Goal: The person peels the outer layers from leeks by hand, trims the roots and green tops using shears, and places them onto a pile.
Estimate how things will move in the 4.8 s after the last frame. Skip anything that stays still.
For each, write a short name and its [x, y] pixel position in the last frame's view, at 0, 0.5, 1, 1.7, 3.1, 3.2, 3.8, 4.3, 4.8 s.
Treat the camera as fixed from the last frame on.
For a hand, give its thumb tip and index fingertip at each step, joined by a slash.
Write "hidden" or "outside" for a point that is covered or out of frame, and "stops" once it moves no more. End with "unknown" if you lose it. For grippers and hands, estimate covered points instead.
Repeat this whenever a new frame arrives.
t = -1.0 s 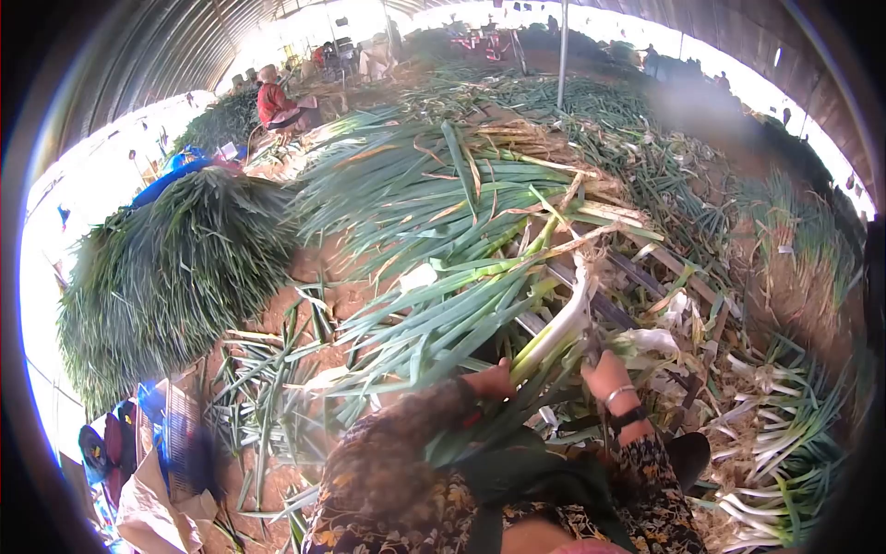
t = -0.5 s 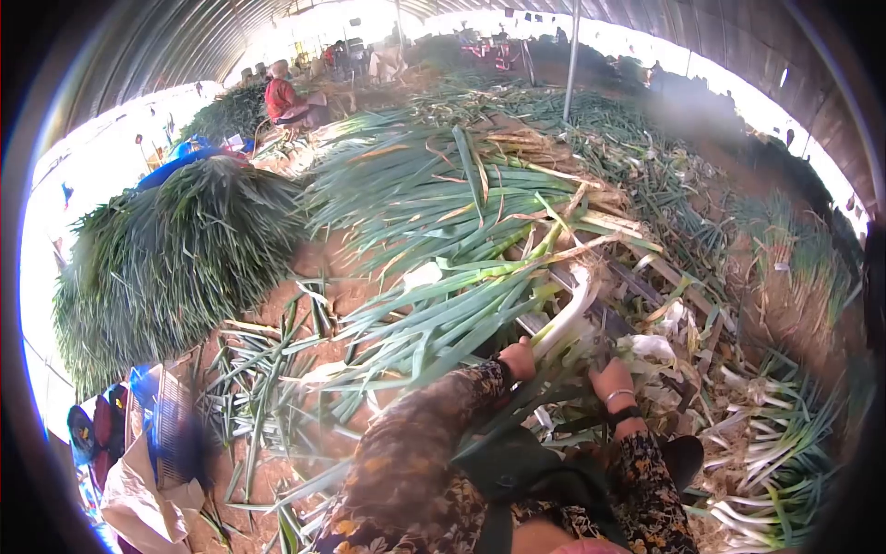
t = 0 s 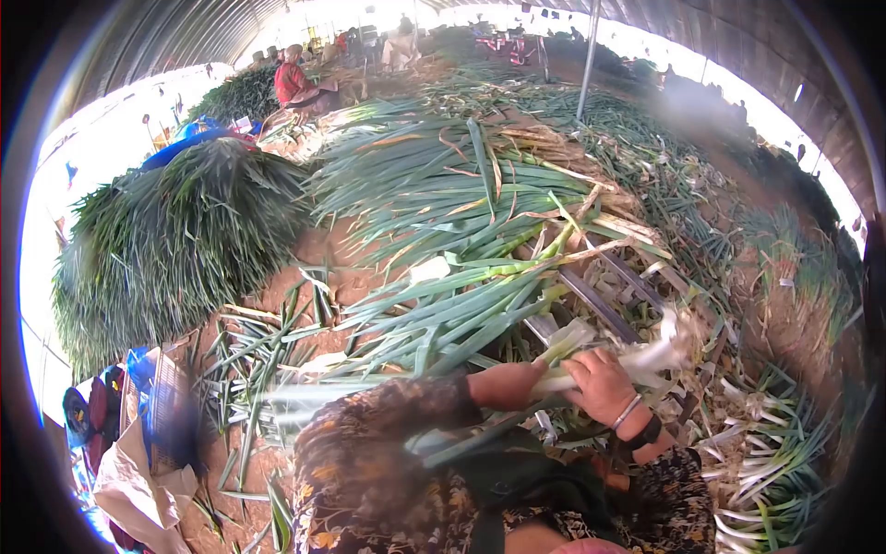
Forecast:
bunch of white-stemmed leeks: [533, 385] [494, 393] [431, 331] [455, 393] [483, 314] [496, 293] [778, 387] [753, 544] [753, 544]
left hand: [528, 400]/[541, 373] [476, 390]/[495, 378] [442, 362]/[451, 330] [459, 423]/[489, 400] [543, 318]/[554, 321] [573, 305]/[591, 303] [544, 270]/[544, 245] [565, 275]/[558, 252] [578, 306]/[573, 290]
right hand: [571, 393]/[569, 364] [642, 397]/[642, 387] [667, 383]/[675, 376] [630, 342]/[616, 342] [560, 393]/[572, 368] [566, 375]/[572, 364] [779, 381]/[780, 389] [721, 401]/[722, 400] [630, 429]/[629, 430]

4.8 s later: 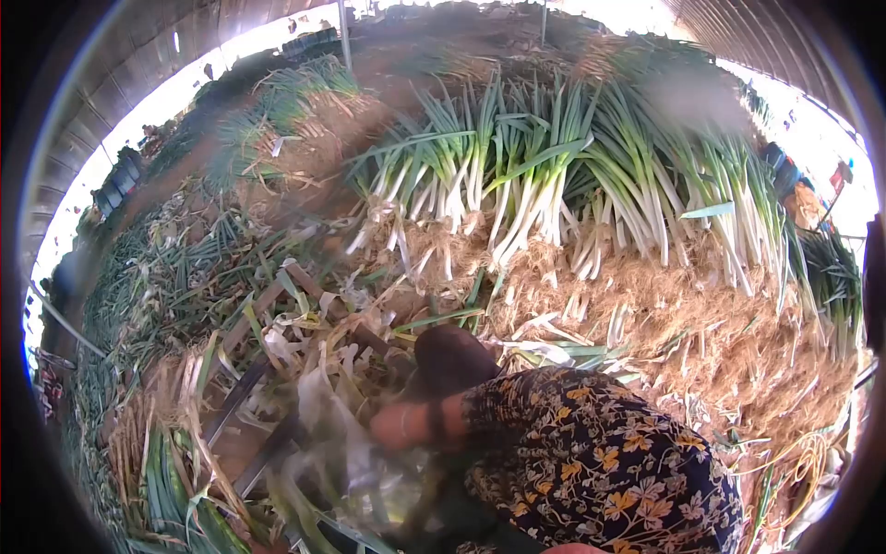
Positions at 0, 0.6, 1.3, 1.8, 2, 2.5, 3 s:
dark metal shears: hidden hidden hidden [361, 437] [361, 441] [384, 491] [375, 482]
bunch of unpeeled green leeks: hidden [350, 502] [324, 494] [335, 508] [335, 511] [335, 497] [342, 500]
left hand: [272, 518]/[257, 511] [332, 515]/[332, 514] [336, 515]/[329, 516] [331, 525]/[323, 519] [330, 524]/[321, 516] [335, 497]/[308, 491] [348, 502]/[330, 496]
right hand: [391, 447]/[394, 440] [373, 433]/[353, 422] [390, 452]/[375, 447] [380, 457]/[375, 429] [372, 447]/[358, 435] [400, 496]/[403, 476] [385, 483]/[384, 462]

